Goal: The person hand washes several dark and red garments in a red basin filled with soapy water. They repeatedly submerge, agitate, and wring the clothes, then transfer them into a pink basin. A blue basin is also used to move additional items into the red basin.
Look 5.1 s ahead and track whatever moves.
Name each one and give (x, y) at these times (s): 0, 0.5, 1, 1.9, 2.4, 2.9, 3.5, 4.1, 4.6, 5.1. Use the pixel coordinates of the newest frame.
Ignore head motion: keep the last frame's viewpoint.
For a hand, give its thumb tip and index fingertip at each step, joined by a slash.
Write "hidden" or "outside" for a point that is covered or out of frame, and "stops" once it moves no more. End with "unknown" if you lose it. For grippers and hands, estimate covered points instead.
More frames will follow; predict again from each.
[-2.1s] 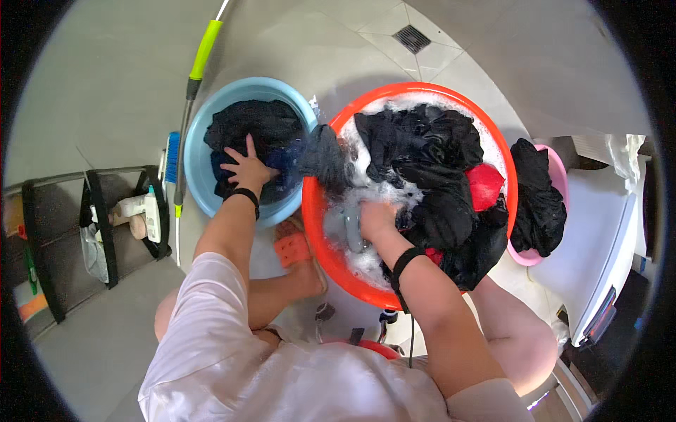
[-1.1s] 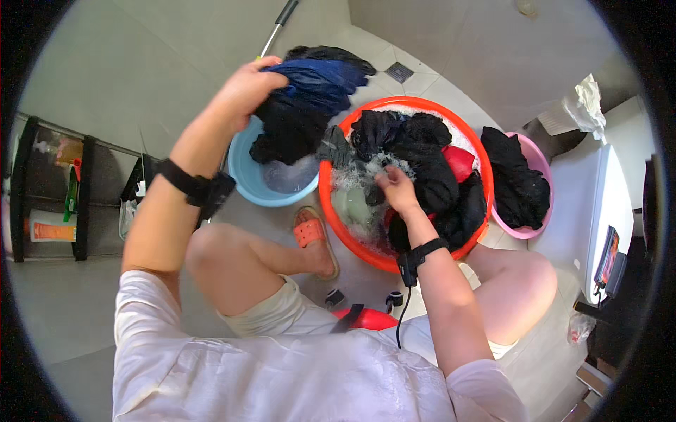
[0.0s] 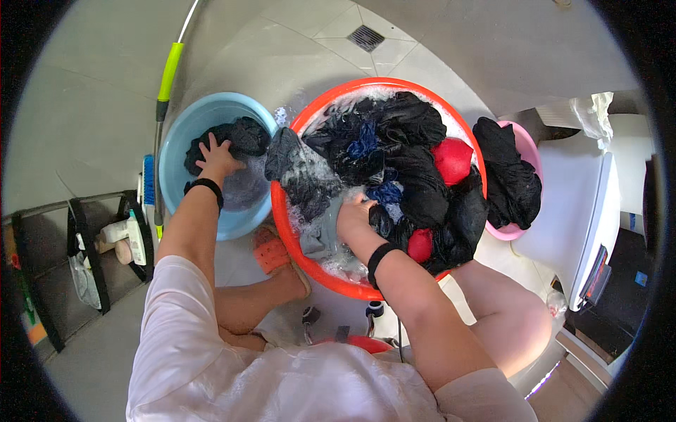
light blue plastic basin: (219, 166) (219, 166) (219, 166) (219, 166) (223, 158) (222, 150) (220, 104) (225, 101) (242, 120) (229, 118)
dark grey garment: (269, 151) (253, 164) (313, 217) (346, 196) (374, 194) (387, 205) (398, 215) stops
light grey-green garment: (325, 227) (324, 227) (332, 283) stops
left hand: (241, 168)/(228, 140) (214, 157)/(221, 152) (297, 150)/(320, 119) (273, 195)/(270, 184) (230, 207)/(229, 206) (203, 169)/(197, 165) (160, 150)/(153, 136) (163, 133)/(161, 114) (186, 134)/(184, 113) (194, 127)/(189, 110)
right hand: (344, 235)/(347, 208) (343, 227)/(344, 219) (332, 218)/(344, 188) (382, 207)/(399, 187) (324, 217)/(316, 195) (342, 233)/(329, 214) (320, 224)/(326, 207) (317, 136)/(314, 131) (331, 149)/(315, 147) (311, 138)/(301, 136)

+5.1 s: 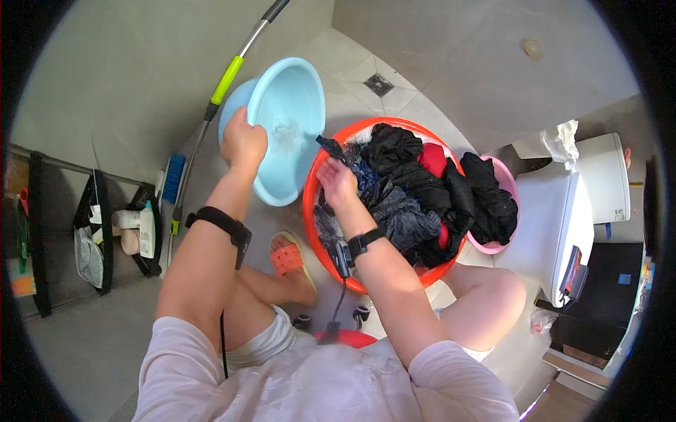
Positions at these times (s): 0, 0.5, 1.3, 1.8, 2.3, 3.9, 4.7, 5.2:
light blue plastic basin: (278, 130) (291, 120) (291, 117) (264, 126) (271, 132) stops
dark grey garment: (405, 218) (405, 218) (405, 218) (406, 219) (359, 219) (352, 237) (372, 265) (372, 265)
black garment: (420, 187) (420, 187) (420, 187) (420, 187) (420, 187) (420, 187) (366, 175) (358, 205)
red and black garment: (448, 177) (448, 177) (448, 177) (448, 177) (448, 177) (456, 217) (435, 187) (435, 187)
left hand: (253, 129)/(249, 115) (262, 125)/(257, 115) (247, 120)/(244, 103) (238, 158)/(235, 156) (299, 166)/(283, 168) (364, 233)/(352, 216) (361, 201)/(354, 176) (360, 203)/(350, 195)
right hand: (334, 159)/(326, 157) (343, 189)/(333, 185) (333, 239)/(339, 232) (364, 249)/(380, 222) (346, 228)/(357, 213) (468, 207)/(469, 195) (364, 197)/(367, 178) (368, 195)/(368, 193)

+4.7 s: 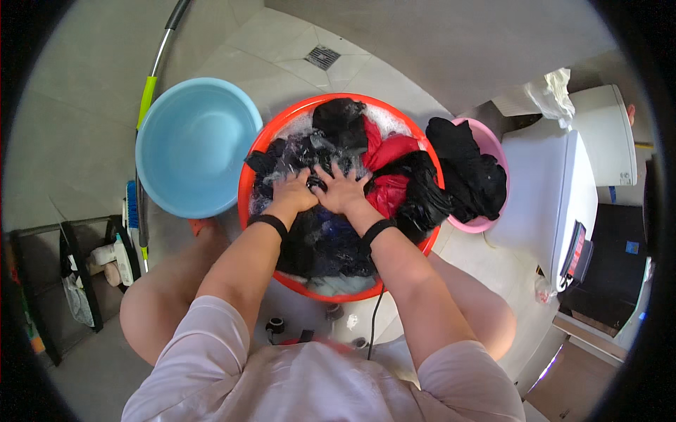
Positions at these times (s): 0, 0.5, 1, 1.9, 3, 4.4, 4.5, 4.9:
black garment: (317, 164) (313, 200) (324, 248) (303, 215) (305, 205) (308, 223) (307, 225) (310, 229)
left hand: (315, 195)/(305, 167) (312, 197)/(303, 190) (334, 269)/(323, 247) (311, 226)/(270, 149) (297, 206)/(286, 185) (307, 224)/(297, 212) (304, 219)/(296, 210) (297, 213)/(298, 187)
right hand: (315, 191)/(319, 168) (321, 187)/(323, 182) (326, 243)/(336, 233) (395, 47)/(334, 41) (321, 202)/(320, 198) (322, 228)/(313, 203) (324, 222)/(322, 208) (329, 173)/(341, 184)

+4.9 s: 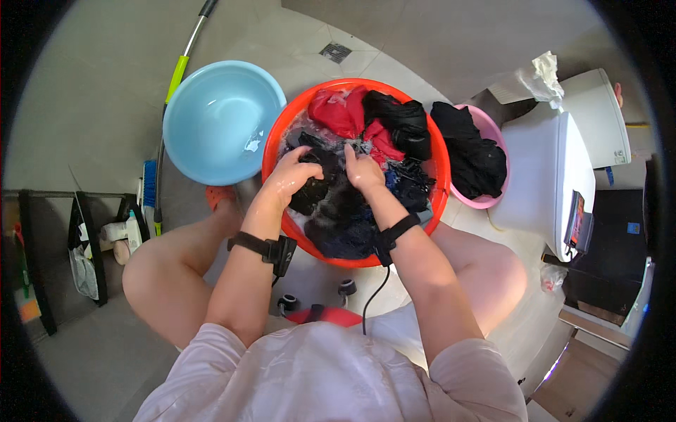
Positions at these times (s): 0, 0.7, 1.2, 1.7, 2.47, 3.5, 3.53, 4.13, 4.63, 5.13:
black garment: (330, 190) (340, 216) (356, 203) (331, 183) (329, 200) (324, 191) (324, 191) (322, 188) (329, 189) (328, 192)
left hand: (319, 173)/(319, 153) (283, 143)/(319, 140) (340, 170)/(348, 172) (317, 182)/(311, 183) (317, 172)/(334, 169) (302, 167)/(298, 168) (301, 166)/(299, 168) (309, 172)/(325, 168) (307, 173)/(298, 165) (299, 167)/(303, 169)
right hand: (345, 147)/(355, 160) (362, 240)/(350, 200) (350, 149)/(355, 157) (339, 195)/(336, 180) (311, 218)/(327, 182) (334, 164)/(329, 161) (335, 170)/(327, 166) (310, 191)/(322, 173) (338, 182)/(333, 168) (332, 169)/(324, 166)

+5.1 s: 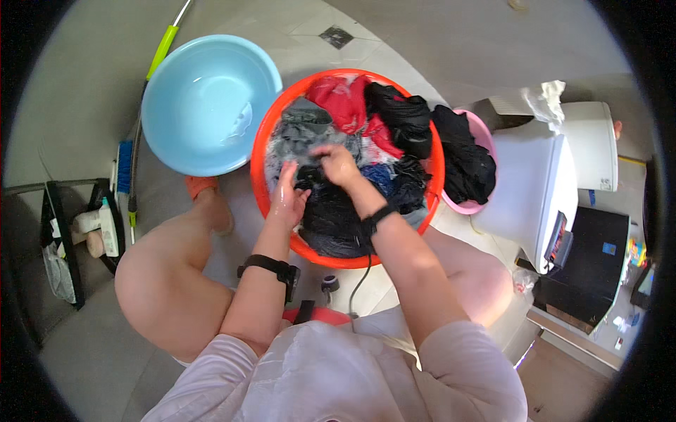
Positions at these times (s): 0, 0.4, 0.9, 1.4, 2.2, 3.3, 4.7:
black garment: (319, 188) (329, 205) (330, 201) (311, 184) (314, 200) (316, 189) (310, 185)
left hand: (292, 161)/(293, 160) (297, 171)/(315, 166) (311, 173)/(311, 161) (304, 177)/(288, 168) (297, 163)/(318, 165) (307, 200)/(300, 175) (304, 192)/(284, 157)
right hand: (324, 163)/(316, 159) (304, 246)/(301, 222) (336, 144)/(335, 155) (321, 189)/(315, 177) (289, 220)/(300, 192) (318, 184)/(319, 179) (330, 198)/(334, 160)

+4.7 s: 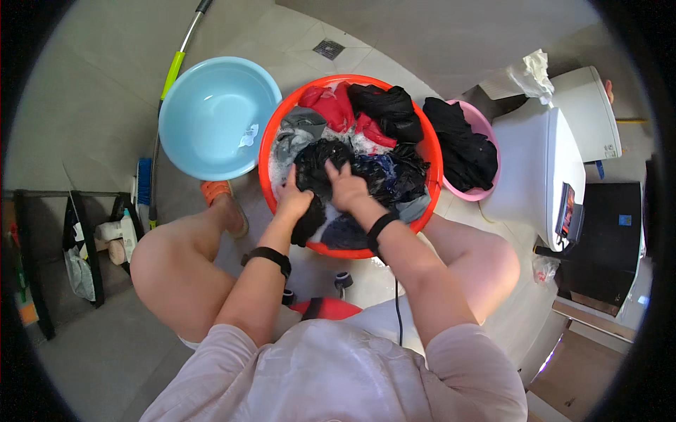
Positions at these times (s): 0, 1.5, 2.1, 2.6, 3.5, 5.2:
black garment: (316, 185) (323, 200) (316, 197) (308, 199) (337, 165) (326, 211)
left hand: (311, 191)/(290, 161) (298, 177)/(310, 184) (293, 180)/(304, 188) (284, 188)/(289, 195) (327, 159)/(337, 143) (308, 177)/(329, 179)
right hand: (336, 195)/(337, 160) (474, 300)/(483, 292) (534, 274)/(533, 264) (552, 185)/(563, 179) (345, 223)/(378, 148) (332, 234)/(335, 197)

